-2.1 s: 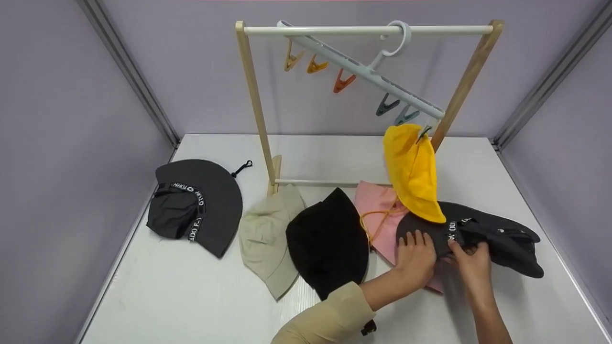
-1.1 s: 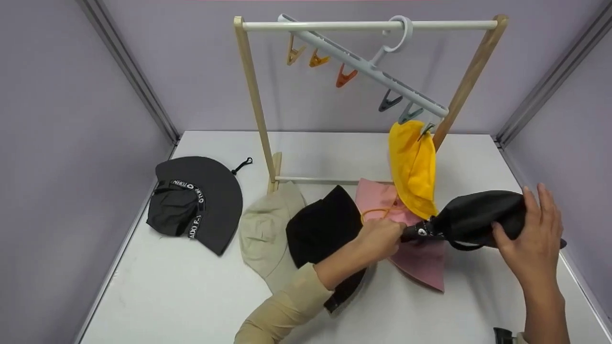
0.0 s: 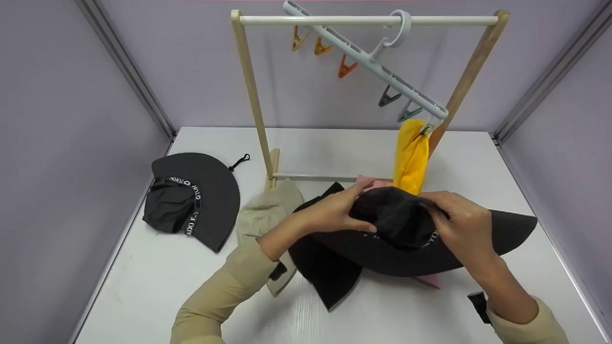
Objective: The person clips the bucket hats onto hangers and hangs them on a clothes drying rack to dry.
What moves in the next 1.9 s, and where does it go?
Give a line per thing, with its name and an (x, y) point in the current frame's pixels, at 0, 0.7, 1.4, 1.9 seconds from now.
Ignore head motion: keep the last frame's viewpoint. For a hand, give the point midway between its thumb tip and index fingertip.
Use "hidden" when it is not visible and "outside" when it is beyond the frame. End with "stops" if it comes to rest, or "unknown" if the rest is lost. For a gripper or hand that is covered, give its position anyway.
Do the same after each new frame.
dark gray wide-brim hat with lettered band: (411, 234) (362, 235) (349, 229) (358, 214)
left hand: (374, 205) (364, 201) (353, 181) (362, 159)
right hand: (423, 199) (370, 188) (356, 163) (364, 143)

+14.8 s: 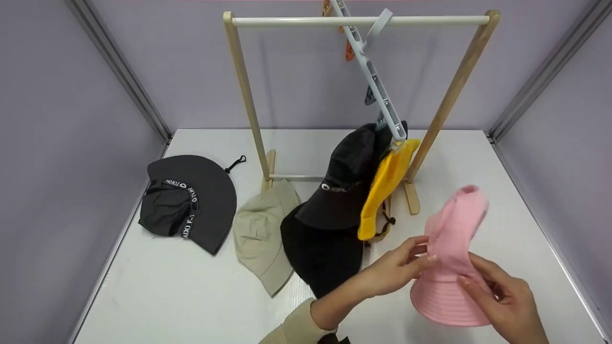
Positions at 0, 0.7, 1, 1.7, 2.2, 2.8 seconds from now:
pink bucket hat: (453, 258) (398, 201) (391, 188) (343, 192) (329, 194) (267, 168)
left hand: (433, 247) (390, 192) (379, 178) (340, 162) (324, 164) (254, 133)
right hand: (460, 266) (386, 255) (366, 251) (367, 151) (327, 153) (347, 129)

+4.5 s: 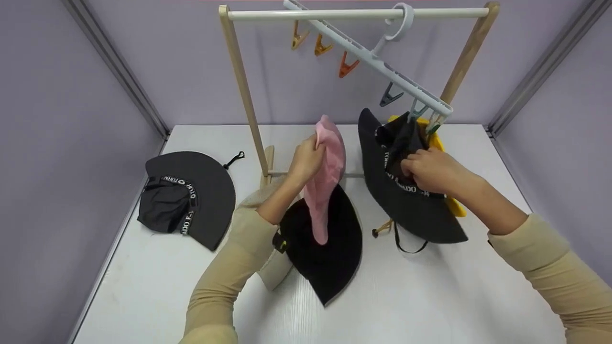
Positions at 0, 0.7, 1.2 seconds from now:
dark gray wide-brim hat with lettered band: (406, 182) (387, 175) (387, 175)
pink bucket hat: (325, 177) (349, 178) (352, 180)
left hand: (323, 140) (347, 137) (350, 143)
right hand: (409, 173) (394, 90) (398, 91)

